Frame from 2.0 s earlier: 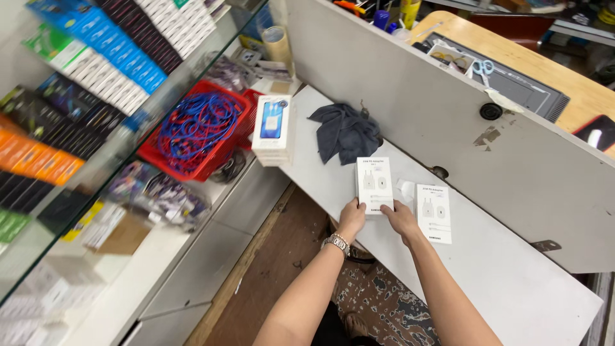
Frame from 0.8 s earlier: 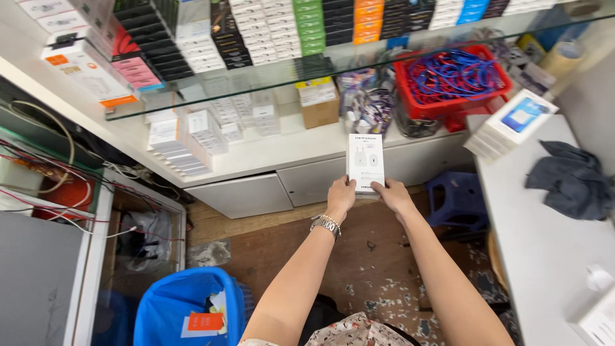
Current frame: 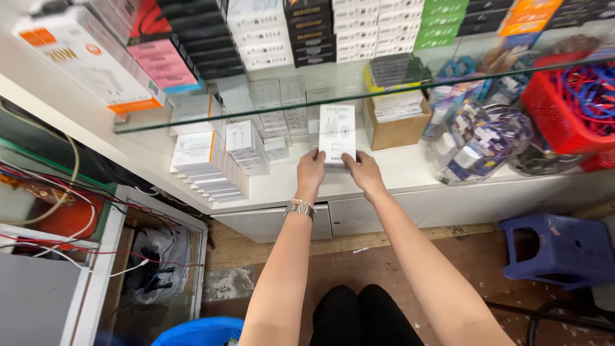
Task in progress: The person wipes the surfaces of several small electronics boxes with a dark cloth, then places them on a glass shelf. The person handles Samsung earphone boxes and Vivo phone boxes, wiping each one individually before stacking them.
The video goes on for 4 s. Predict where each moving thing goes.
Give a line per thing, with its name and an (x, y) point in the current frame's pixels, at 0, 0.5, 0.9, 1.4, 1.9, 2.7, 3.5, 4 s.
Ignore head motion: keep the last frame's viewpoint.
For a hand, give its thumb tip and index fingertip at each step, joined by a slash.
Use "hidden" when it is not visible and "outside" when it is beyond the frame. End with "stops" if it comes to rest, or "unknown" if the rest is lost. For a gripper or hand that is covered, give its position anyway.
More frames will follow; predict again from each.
white Samsung charger boxes: (337, 135) (325, 122) (321, 110) (321, 99) (324, 114) stops
left hand: (323, 151)/(318, 148) (312, 131)/(312, 133) (309, 127)/(310, 131) (307, 121)/(305, 123) (328, 142)/(326, 143) (489, 187)/(490, 185) outside outside
right hand: (344, 155)/(349, 156) (336, 134)/(345, 122) (330, 127)/(339, 118) (334, 115)/(336, 112) (352, 120)/(349, 123) (511, 190)/(499, 180) outside outside

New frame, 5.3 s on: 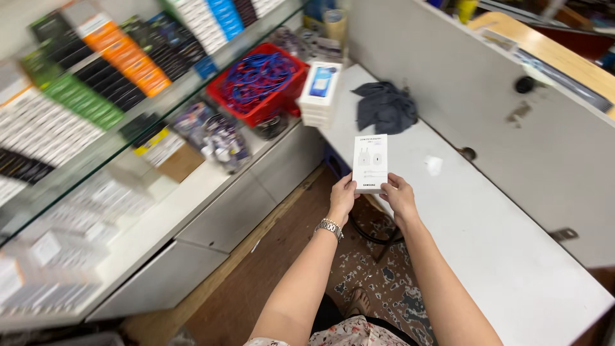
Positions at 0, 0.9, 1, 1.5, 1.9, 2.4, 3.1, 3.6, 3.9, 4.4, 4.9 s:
white Samsung charger box: (370, 162) (163, 189) (148, 192) (106, 190) (86, 172) (85, 171) (90, 179) stops
left hand: (354, 181)/(356, 173) (169, 211)/(168, 203) (155, 215)/(153, 207) (119, 209)/(112, 203) (100, 193)/(93, 189) (96, 188)/(91, 186) (112, 203)/(116, 199) (161, 185)/(165, 182) (211, 168)/(214, 165) (268, 149)/(271, 148) (233, 153)/(236, 152)
right hand: (384, 184)/(389, 175) (200, 198)/(199, 186) (186, 199)/(183, 188) (139, 191)/(137, 182) (117, 181)/(116, 168) (108, 176)/(105, 161) (128, 193)/(127, 188) (173, 182)/(171, 177) (219, 168)/(216, 163) (274, 150)/(272, 146) (241, 152)/(238, 150)

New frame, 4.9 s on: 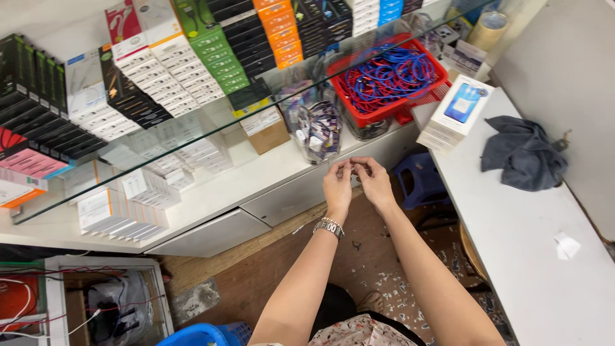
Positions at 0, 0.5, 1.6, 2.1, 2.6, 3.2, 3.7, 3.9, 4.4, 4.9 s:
dark grey and yellow HDMI boxes: (250, 99) (250, 99) (250, 99) (256, 124) (274, 127) (357, 137) (467, 177) (486, 193) (485, 196) (495, 197)
cardboard carton of white boxes: (265, 128) (265, 128) (271, 140) (266, 155) stops
left hand: (348, 163)/(349, 161) (272, 151)/(266, 146) (260, 151)/(256, 152) (253, 139)/(244, 142) (268, 146)/(264, 146) (339, 146)/(336, 139) (446, 181)/(428, 169) (464, 193)/(452, 188) (459, 190)/(448, 185) (361, 156)/(363, 155)
right hand: (357, 166)/(353, 160) (291, 145)/(292, 139) (274, 160)/(277, 156) (277, 136)/(282, 141) (285, 138)/(297, 131) (368, 145)/(367, 132) (474, 185)/(471, 178) (490, 198)/(486, 197) (490, 190)/(514, 189) (384, 157)/(383, 150)

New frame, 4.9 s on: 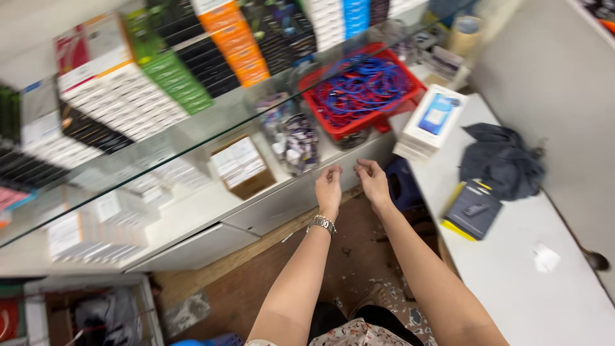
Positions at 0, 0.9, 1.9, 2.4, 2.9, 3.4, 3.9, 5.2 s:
cardboard carton of white boxes: (241, 166) (253, 160) (312, 197) (456, 260) (521, 289) (545, 256) (561, 253) (552, 244)
left hand: (336, 169)/(339, 166) (242, 178)/(233, 172) (283, 210)/(283, 195) (416, 252)/(421, 231) (488, 279)/(490, 257) (509, 241)/(517, 222) (517, 216)/(517, 214) (405, 158)/(404, 158)
right hand: (360, 169)/(359, 161) (278, 162)/(284, 153) (339, 208)/(345, 191) (490, 283)/(494, 266) (555, 318)/(554, 304) (570, 287)/(579, 280) (610, 267)/outside (418, 166)/(419, 166)

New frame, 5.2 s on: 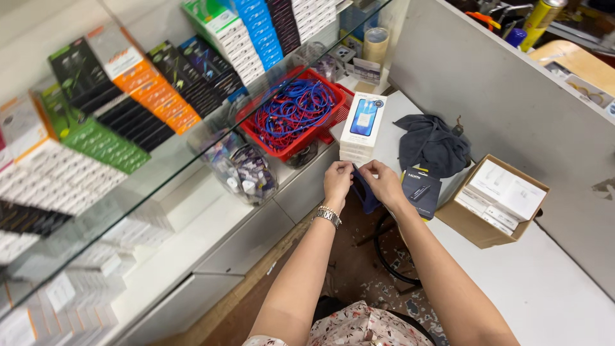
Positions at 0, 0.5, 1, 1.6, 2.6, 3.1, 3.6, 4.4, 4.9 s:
dark grey cloth: (433, 144) (433, 144) (435, 148) (419, 98) (407, 118) (379, 153) (387, 185) (451, 212) (454, 214)
white and blue Vivo boxes: (364, 119) (364, 119) (364, 119) (364, 119) (380, 141) (365, 192) (366, 212) (416, 221) (401, 233)
left hand: (350, 164)/(351, 165) (395, 159)/(394, 155) (413, 143)/(410, 141) (425, 101)/(423, 100) (375, 113)/(375, 116) (360, 146)/(380, 149) (365, 170)/(380, 168) (428, 238)/(426, 212) (415, 233)/(416, 205)
right hand: (362, 169)/(365, 169) (405, 163)/(421, 156) (414, 145)/(418, 141) (425, 106)/(439, 88) (402, 130)/(400, 129) (373, 171)/(388, 152) (376, 199)/(387, 175) (450, 216)/(466, 199) (451, 220)/(457, 195)

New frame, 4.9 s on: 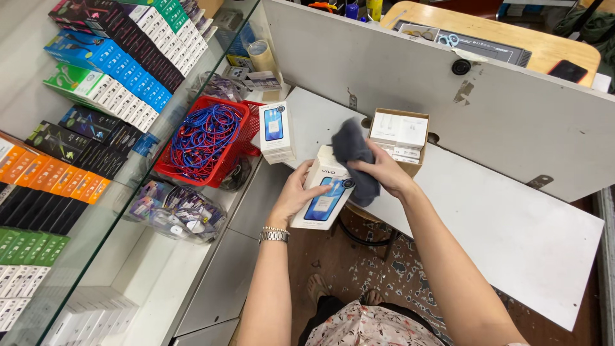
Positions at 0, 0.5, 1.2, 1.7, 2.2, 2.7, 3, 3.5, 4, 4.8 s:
dark grey cloth: (355, 159) (344, 175) (359, 173) (336, 162) (338, 164) (330, 155) (327, 152) (334, 178) (317, 178) (332, 160)
white and blue Vivo boxes: (324, 195) (313, 187) (294, 157) (307, 167) (314, 175) (309, 171) (321, 181) (311, 157) (310, 152) (308, 162)
left hand: (329, 188)/(323, 166) (334, 196)/(308, 148) (314, 170)/(281, 127) (326, 180)/(295, 132) (302, 150)/(299, 142) (291, 150)/(290, 145) (303, 154)/(309, 150) (290, 145)/(299, 142) (291, 145)/(298, 141) (293, 157)/(297, 152)
right hand: (352, 164)/(353, 143) (341, 170)/(342, 154) (354, 159)/(355, 148) (336, 154)/(337, 143) (327, 138)/(324, 142) (323, 145)/(330, 140) (333, 158)/(338, 133) (312, 186)/(308, 169) (316, 184)/(307, 168) (342, 147)/(344, 131)

